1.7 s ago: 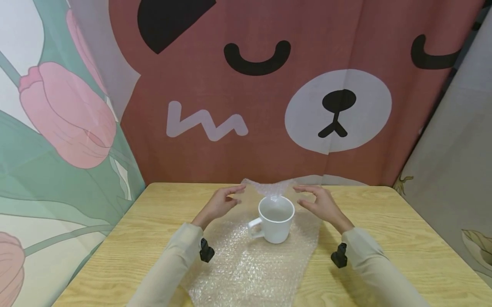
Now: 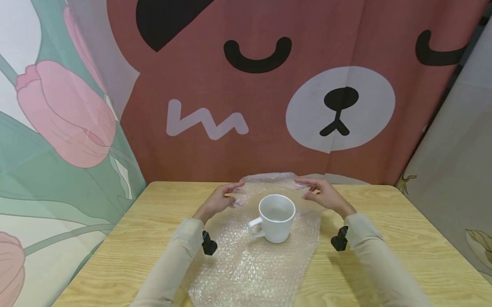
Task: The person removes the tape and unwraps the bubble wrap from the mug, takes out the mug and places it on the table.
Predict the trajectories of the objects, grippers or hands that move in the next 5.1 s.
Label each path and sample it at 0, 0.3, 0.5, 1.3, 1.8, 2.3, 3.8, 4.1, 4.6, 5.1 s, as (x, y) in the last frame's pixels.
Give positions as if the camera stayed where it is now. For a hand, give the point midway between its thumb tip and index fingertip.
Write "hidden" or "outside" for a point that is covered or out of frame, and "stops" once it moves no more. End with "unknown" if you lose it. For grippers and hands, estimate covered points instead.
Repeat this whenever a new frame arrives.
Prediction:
left hand: (241, 193) (241, 193) (241, 194) (240, 194) (235, 197) (234, 200) (231, 212) (231, 218) (237, 223) (237, 213)
right hand: (301, 188) (302, 189) (303, 189) (303, 190) (304, 193) (305, 196) (308, 204) (307, 206) (306, 209) (307, 212)

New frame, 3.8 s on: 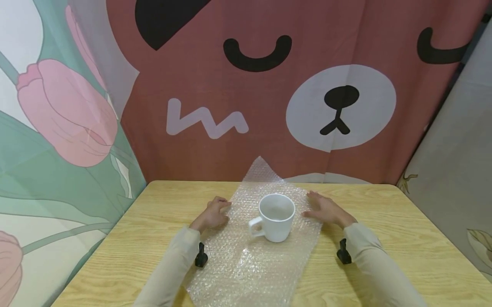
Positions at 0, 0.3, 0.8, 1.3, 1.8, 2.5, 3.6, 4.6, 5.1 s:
left hand: (231, 211) (231, 217) (236, 222) (237, 212) (243, 209) (254, 216) (262, 223) (261, 219) (261, 217)
right hand: (308, 203) (307, 205) (307, 208) (307, 211) (303, 216) (301, 223) (302, 229) unknown

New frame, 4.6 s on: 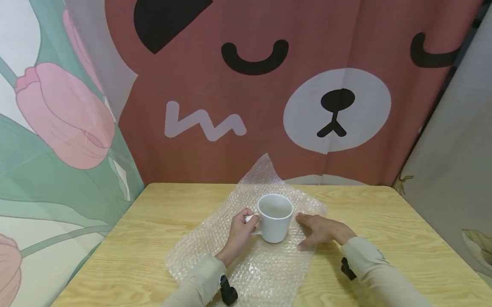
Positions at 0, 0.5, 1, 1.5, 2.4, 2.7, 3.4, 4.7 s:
white mug: (274, 218) (274, 219) (269, 216) (263, 212) (237, 201) (231, 198) (211, 192) (184, 194)
left hand: (259, 220) (259, 218) (253, 217) (245, 212) (218, 204) (212, 202) (192, 196) (166, 202)

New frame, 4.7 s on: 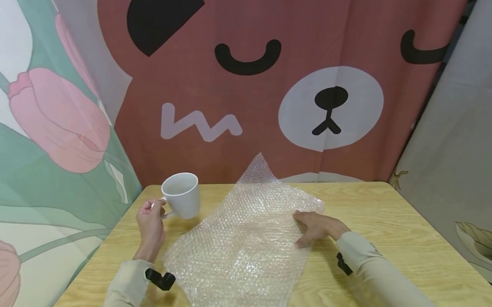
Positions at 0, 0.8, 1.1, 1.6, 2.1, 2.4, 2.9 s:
white mug: (181, 195) (176, 201) (177, 203) stops
left hand: (163, 203) (159, 209) (160, 210) stops

